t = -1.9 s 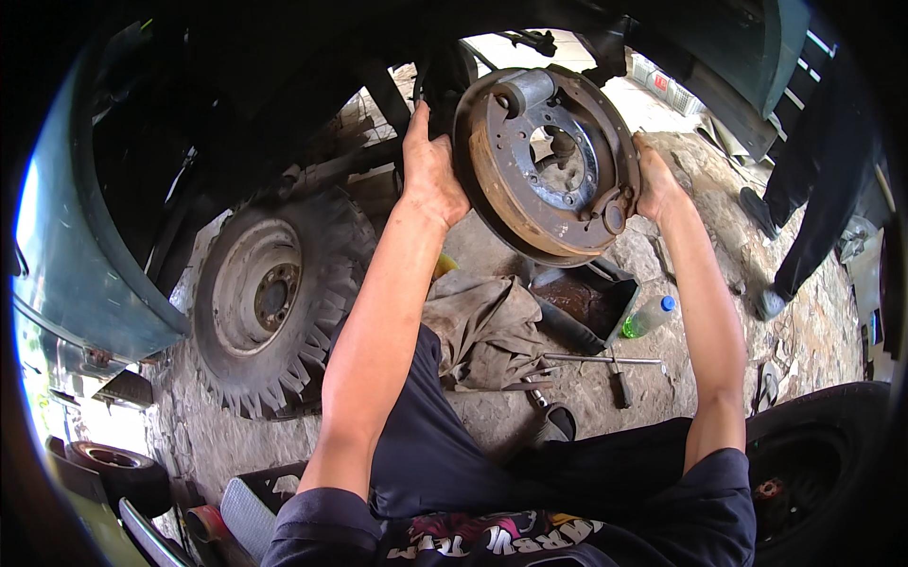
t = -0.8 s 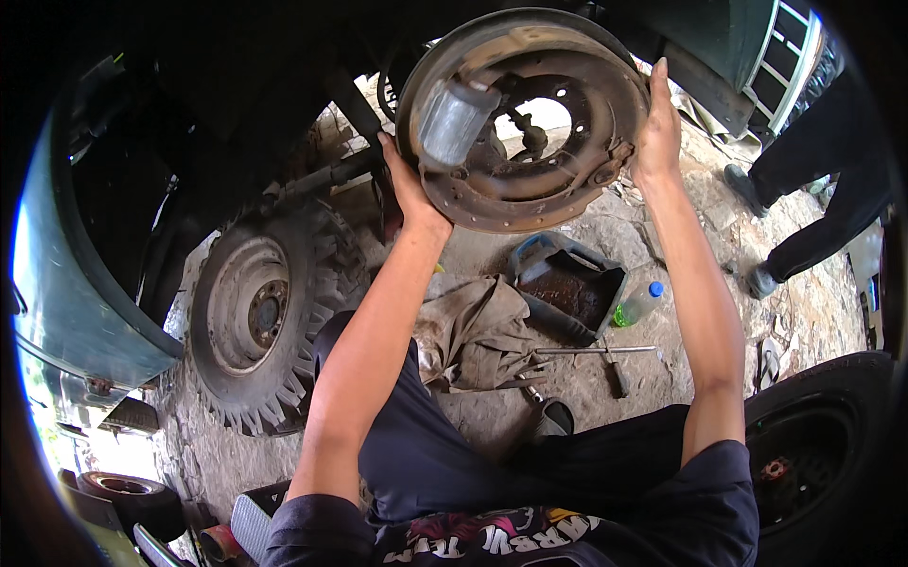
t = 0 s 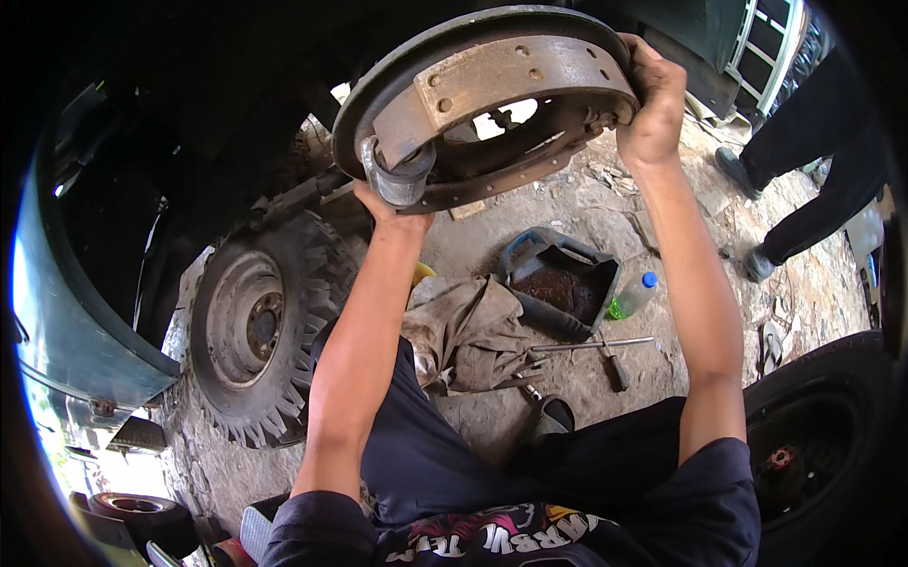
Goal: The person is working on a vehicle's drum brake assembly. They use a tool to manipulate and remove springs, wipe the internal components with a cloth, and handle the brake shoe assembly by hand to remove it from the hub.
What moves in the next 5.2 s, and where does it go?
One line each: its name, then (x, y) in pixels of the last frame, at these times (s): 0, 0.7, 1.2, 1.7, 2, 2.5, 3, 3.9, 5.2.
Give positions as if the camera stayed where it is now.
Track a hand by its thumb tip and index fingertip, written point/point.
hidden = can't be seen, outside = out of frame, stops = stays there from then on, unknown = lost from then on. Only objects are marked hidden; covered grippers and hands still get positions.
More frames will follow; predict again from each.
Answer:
rusty drum brake backing plate with shoes: (487, 111) (452, 116) (471, 139) (440, 128) (412, 132) (419, 119) (424, 124) stops
left hand: (350, 148)/(385, 113) (410, 136)/(454, 132) (337, 148)/(394, 144) (283, 133)/(343, 114) (329, 140)/(328, 136) (336, 104)/(338, 100) (340, 106)/(340, 100) (342, 115)/(336, 115) (375, 156)/(336, 128)
right hand: (657, 56)/(614, 41) (556, 1)/(548, 38) (575, 48)/(569, 71) (541, 62)/(525, 85) (481, 58)/(481, 93) (498, 56)/(493, 92) (501, 66)/(496, 105) (503, 80)/(483, 103) (471, 85)/(506, 88)

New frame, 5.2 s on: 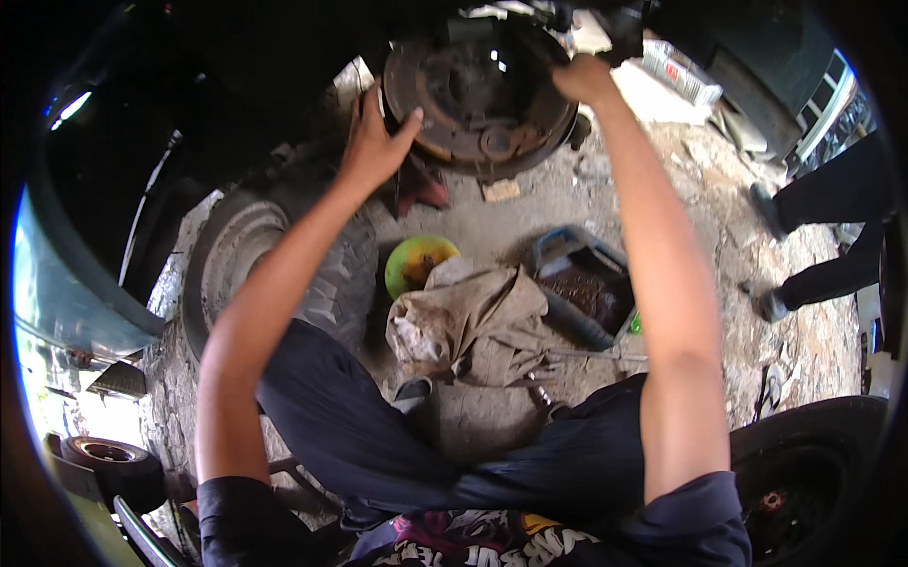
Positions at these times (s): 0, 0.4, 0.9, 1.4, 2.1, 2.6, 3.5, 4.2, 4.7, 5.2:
rusty drum brake backing plate with shoes: (480, 94) (472, 155) (470, 161) (470, 161) (480, 96) (468, 83) (477, 87) (466, 88) stops
dark metal rod tool: hidden hidden hidden (538, 360) (604, 5) (540, 49) (529, 44) (537, 79) (525, 77) (527, 76)
left hand: (421, 115)/(380, 77) (472, 263)/(496, 231) (494, 333)/(516, 303) (504, 342)/(510, 322) (503, 82)/(496, 70) (440, 110)/(421, 77) unknown
right hand: (537, 60)/(571, 72) (492, 72)/(529, 78) (567, 366)/(564, 359) (558, 366)/(554, 363) (585, 7)/(587, 9) (524, 46)/(528, 41) (535, 73)/(531, 47) (533, 75)/(535, 52) (522, 69)/(532, 53) (520, 70)/(534, 58)

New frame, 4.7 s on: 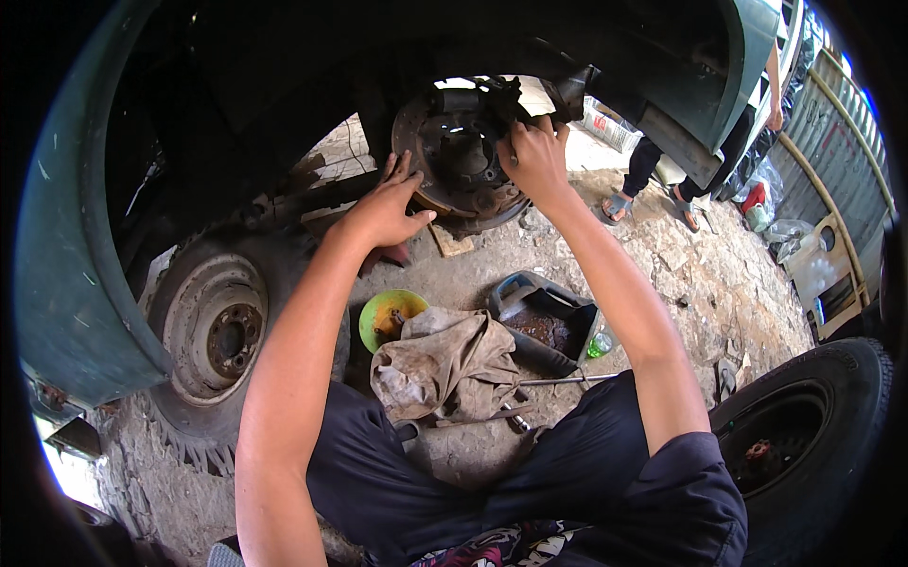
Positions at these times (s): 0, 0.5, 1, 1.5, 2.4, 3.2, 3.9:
right hand: (508, 141)/(516, 128) (506, 142)/(518, 132) (517, 155)/(520, 136) (525, 151)/(522, 135) (507, 140)/(506, 128) (512, 145)/(517, 137) (506, 180)/(515, 162)

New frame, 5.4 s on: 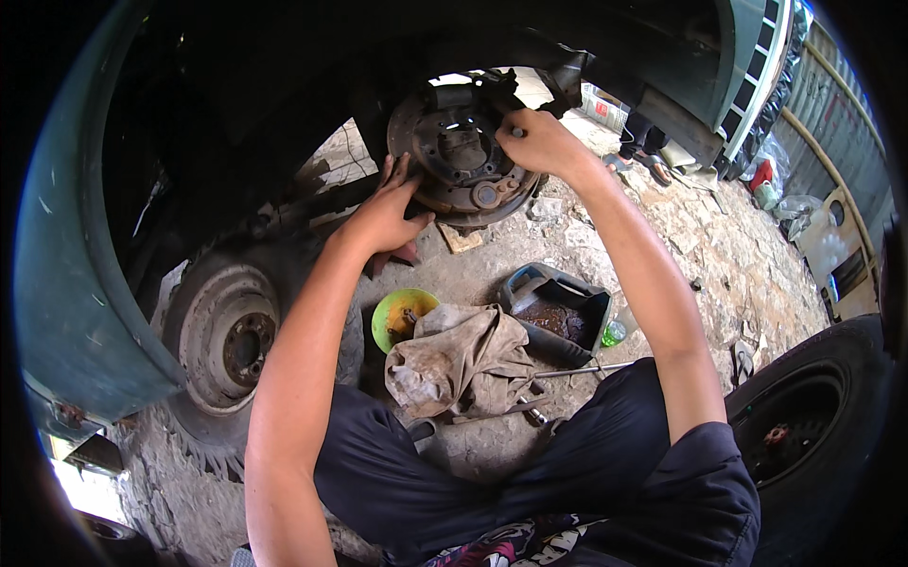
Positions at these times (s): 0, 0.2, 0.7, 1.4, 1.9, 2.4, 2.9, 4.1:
dark metal rod tool: (514, 132) (517, 132) (513, 118) (508, 130) (496, 142) (504, 144) (495, 148) (496, 147)
right hand: (502, 134)/(506, 129) (501, 137)/(509, 131) (488, 114)/(506, 134) (487, 135)/(488, 134) (477, 148)/(482, 140) (489, 150)/(492, 143) (483, 154)/(482, 145) (485, 154)/(484, 145)

